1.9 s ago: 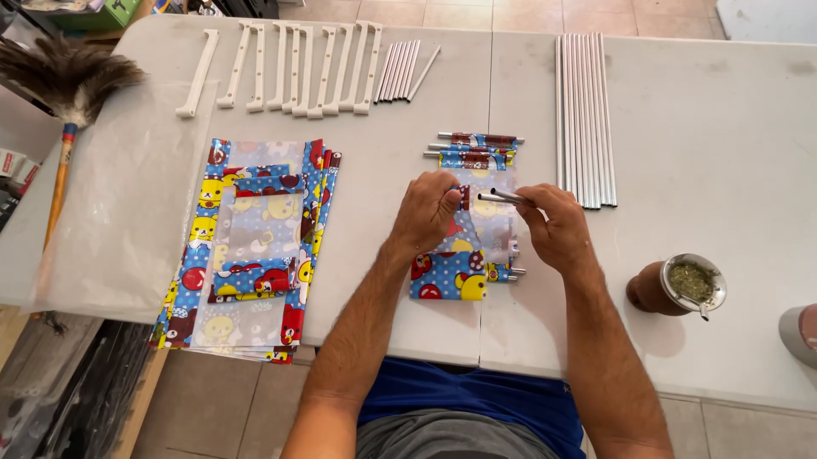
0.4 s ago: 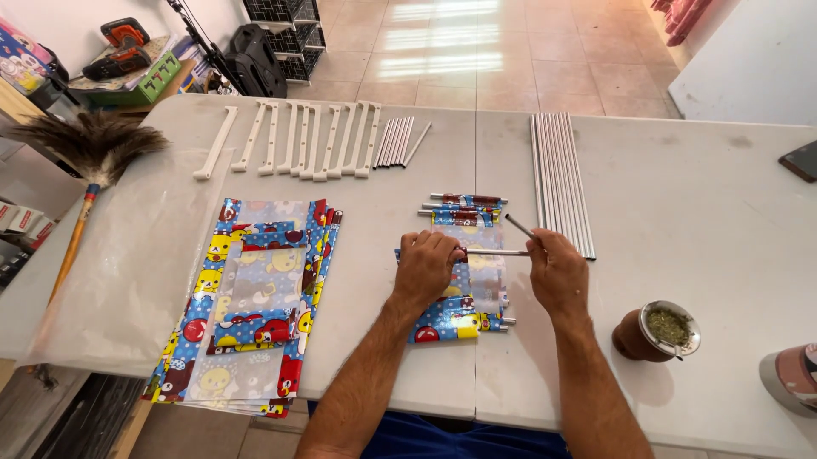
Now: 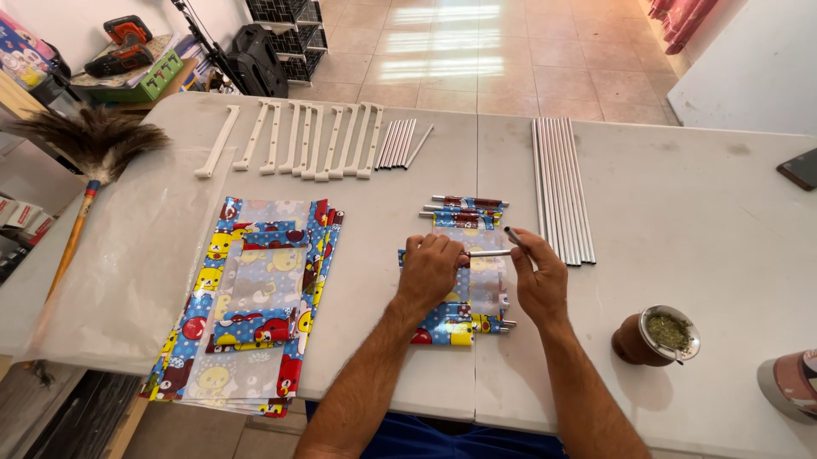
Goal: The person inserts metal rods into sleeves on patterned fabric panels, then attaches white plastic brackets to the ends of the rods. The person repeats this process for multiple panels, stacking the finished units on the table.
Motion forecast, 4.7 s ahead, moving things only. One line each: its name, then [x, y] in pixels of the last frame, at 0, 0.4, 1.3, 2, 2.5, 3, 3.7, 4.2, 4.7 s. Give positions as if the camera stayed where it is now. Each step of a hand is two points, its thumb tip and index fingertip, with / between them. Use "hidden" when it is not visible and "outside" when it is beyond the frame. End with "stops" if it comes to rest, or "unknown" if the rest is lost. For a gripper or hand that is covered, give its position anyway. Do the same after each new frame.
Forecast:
small cartoon-print fabric panel: [446, 305] [445, 309] [461, 288] [462, 265] [461, 269] [461, 270] [458, 274] [464, 274] [456, 264]
short metal rod: [480, 254] [438, 255] [467, 254] [458, 233] stops
short metal rod: [520, 244] [494, 266] [522, 242] [512, 251] [493, 267] [493, 273] [497, 267] [496, 268] [434, 288]
left hand: [468, 253]/[459, 253] [473, 258]/[468, 256] [442, 249]/[440, 245] [471, 304]/[472, 283] [464, 268]/[458, 256] [460, 267]/[455, 254] [469, 276]/[464, 265] [473, 278]/[465, 274] [479, 289]/[475, 284]
right hand: [515, 245]/[510, 239] [483, 258]/[472, 254] [515, 251]/[515, 245] [514, 258]/[512, 252] [496, 278]/[491, 259] [496, 281]/[489, 266] [506, 267]/[490, 262] [526, 256]/[527, 241] [501, 272]/[482, 252]

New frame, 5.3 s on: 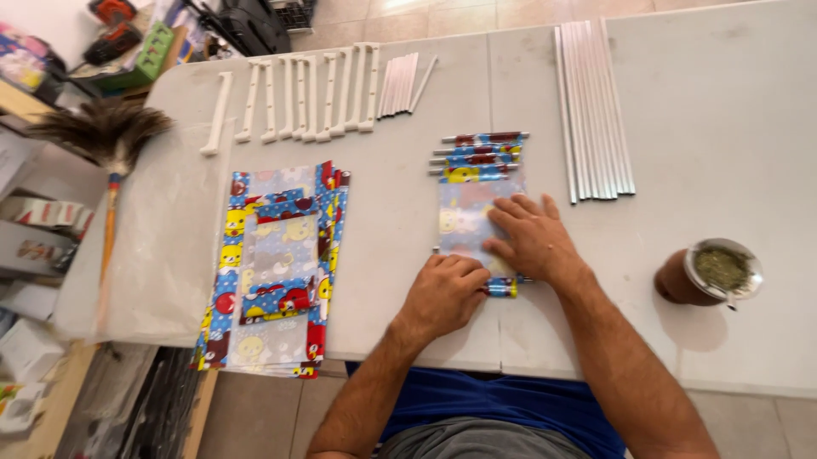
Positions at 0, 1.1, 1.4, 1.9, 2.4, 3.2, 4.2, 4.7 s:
small cartoon-print fabric panel: [472, 227] [484, 153] stops
small cartoon-print fabric panel: [281, 255] [285, 242] [360, 235] [474, 222] [470, 221] [474, 236] [471, 237] [466, 245]
short metal rod: [465, 286] [467, 264] stops
short metal rod: [424, 84] [424, 84] [424, 84] [424, 84] [428, 66] [522, 179] [517, 184] [517, 185]
left hand: [483, 297]/[487, 281] [290, 211]/[278, 192] [339, 231]/[344, 225] [486, 193]/[495, 180] [424, 77]/[423, 79] [502, 201]/[483, 196] [457, 176]/[468, 181] [465, 182]/[472, 187]
right hand: [486, 243]/[489, 215] [492, 218]/[499, 187] [490, 211]/[498, 185] [504, 211]/[515, 168] [489, 198]/[507, 156] [500, 183]/[487, 189] [521, 186]/[514, 178] [518, 186]/[511, 179]

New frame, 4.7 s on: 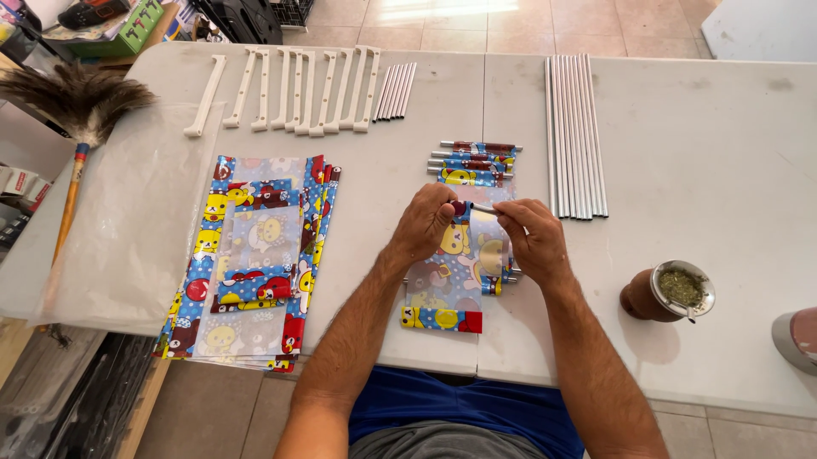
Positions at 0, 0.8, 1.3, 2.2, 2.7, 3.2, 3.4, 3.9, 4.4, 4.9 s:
small cartoon-print fabric panel: [447, 268] [440, 269] [441, 277] [445, 278] [466, 236] [466, 236] [466, 236] [466, 236] [464, 222] [467, 223]
short metal rod: [500, 213] [490, 217] [478, 219] [446, 217] [472, 192] stops
short metal rod: hidden hidden hidden hidden [410, 84] [405, 88] [417, 93] [531, 195] [525, 204] [486, 260]
left hand: [451, 205]/[456, 210] [474, 218]/[464, 213] [477, 220]/[464, 216] [485, 225]/[476, 211] [434, 149]/[431, 147] [404, 115]/[401, 115] [405, 121]/[402, 126] [481, 233]/[479, 234] [455, 253]/[458, 255] [444, 238]/[445, 230]
right hand: [501, 213]/[495, 207] [497, 215]/[493, 211] [513, 203]/[517, 188] [485, 218]/[483, 215] [510, 205]/[529, 176] [506, 210]/[518, 186] [508, 209]/[520, 187] [507, 206]/[502, 192] [526, 219]/[520, 206] [502, 274]/[484, 251]

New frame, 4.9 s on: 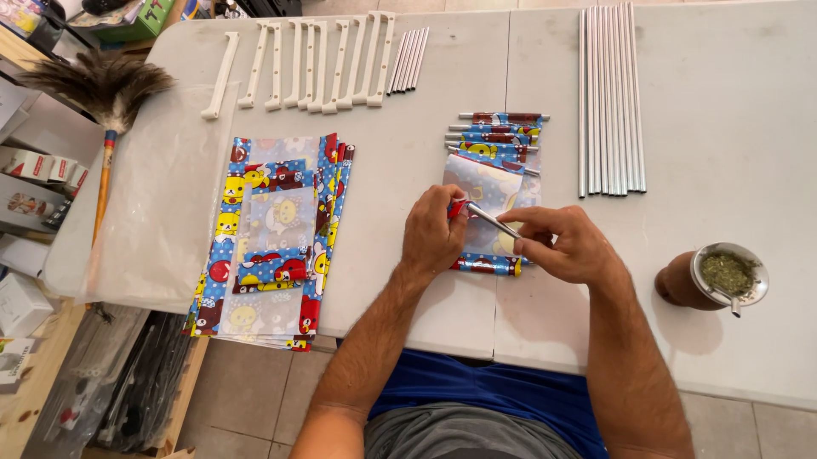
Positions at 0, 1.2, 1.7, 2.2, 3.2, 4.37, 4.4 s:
short metal rod: [502, 227] [497, 229] [497, 228] [498, 233] [510, 232] [508, 245] [508, 245]
left hand: [461, 206]/[462, 198] [462, 215]/[464, 212] [462, 215]/[465, 210] [461, 220]/[467, 209] [473, 227]/[481, 216] [485, 227]/[482, 223] [485, 227]/[481, 223]

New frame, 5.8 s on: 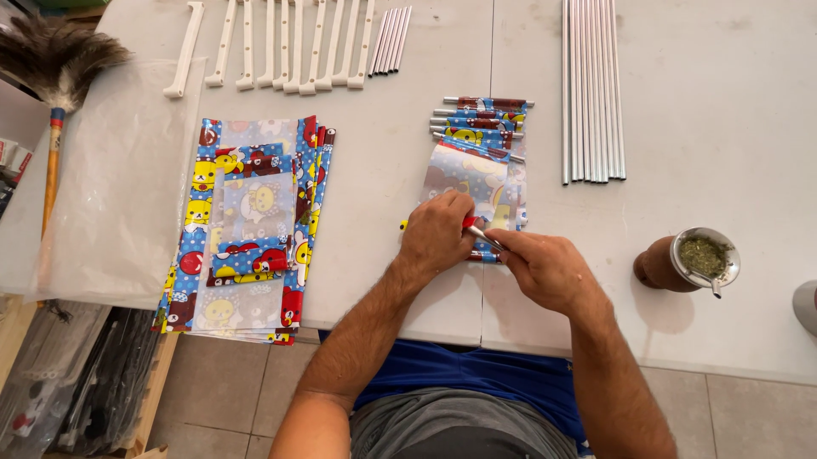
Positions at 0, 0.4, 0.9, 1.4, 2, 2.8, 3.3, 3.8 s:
short metal rod: [494, 242] [514, 232] [498, 239] [496, 239] [496, 243] [503, 231] [546, 233] [542, 235]
left hand: [469, 225]/[468, 219] [476, 225]/[469, 218] [477, 224]/[473, 220] [475, 223]/[473, 219] [475, 224]/[474, 221] [481, 226]/[469, 224] [490, 237]/[467, 235] [493, 241]/[461, 240]
right hand: [507, 248]/[489, 232] [518, 239]/[503, 223] [500, 248]/[490, 223] [502, 249]/[492, 222] [500, 251]/[488, 227] [513, 233]/[489, 226] [518, 228]/[507, 237] [517, 231]/[517, 233]

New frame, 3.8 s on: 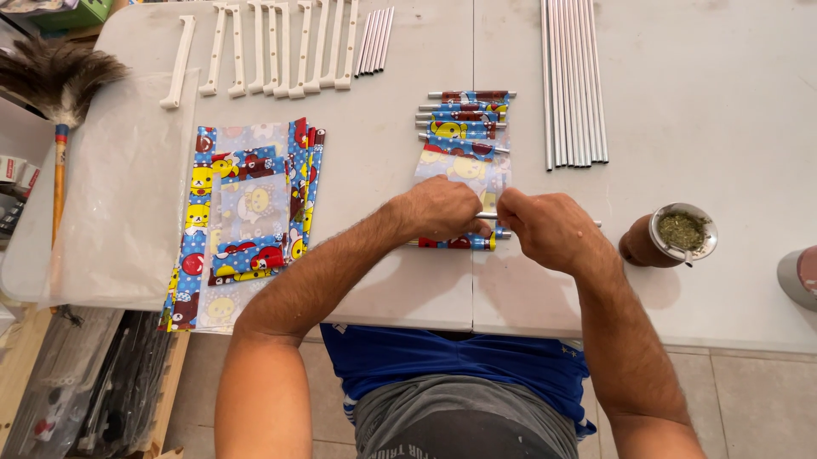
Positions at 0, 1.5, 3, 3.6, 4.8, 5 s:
small cartoon-print fabric panel: [453, 173] [443, 195] [450, 192] [448, 194] [451, 195] [455, 196]
short metal rod: [536, 219] [497, 231] [492, 224] [519, 217] [454, 257] [451, 253]
left hand: [488, 228]/[456, 229] [430, 235]/[440, 233] [462, 239]/[455, 212] [462, 238]/[459, 220] [482, 273]/[476, 253] [465, 185]/[459, 168]
right hand: [511, 217]/[511, 219] [497, 237]/[494, 220] [482, 224]/[472, 217] [484, 218]/[477, 222] [503, 244]/[513, 216] [500, 251]/[510, 223]

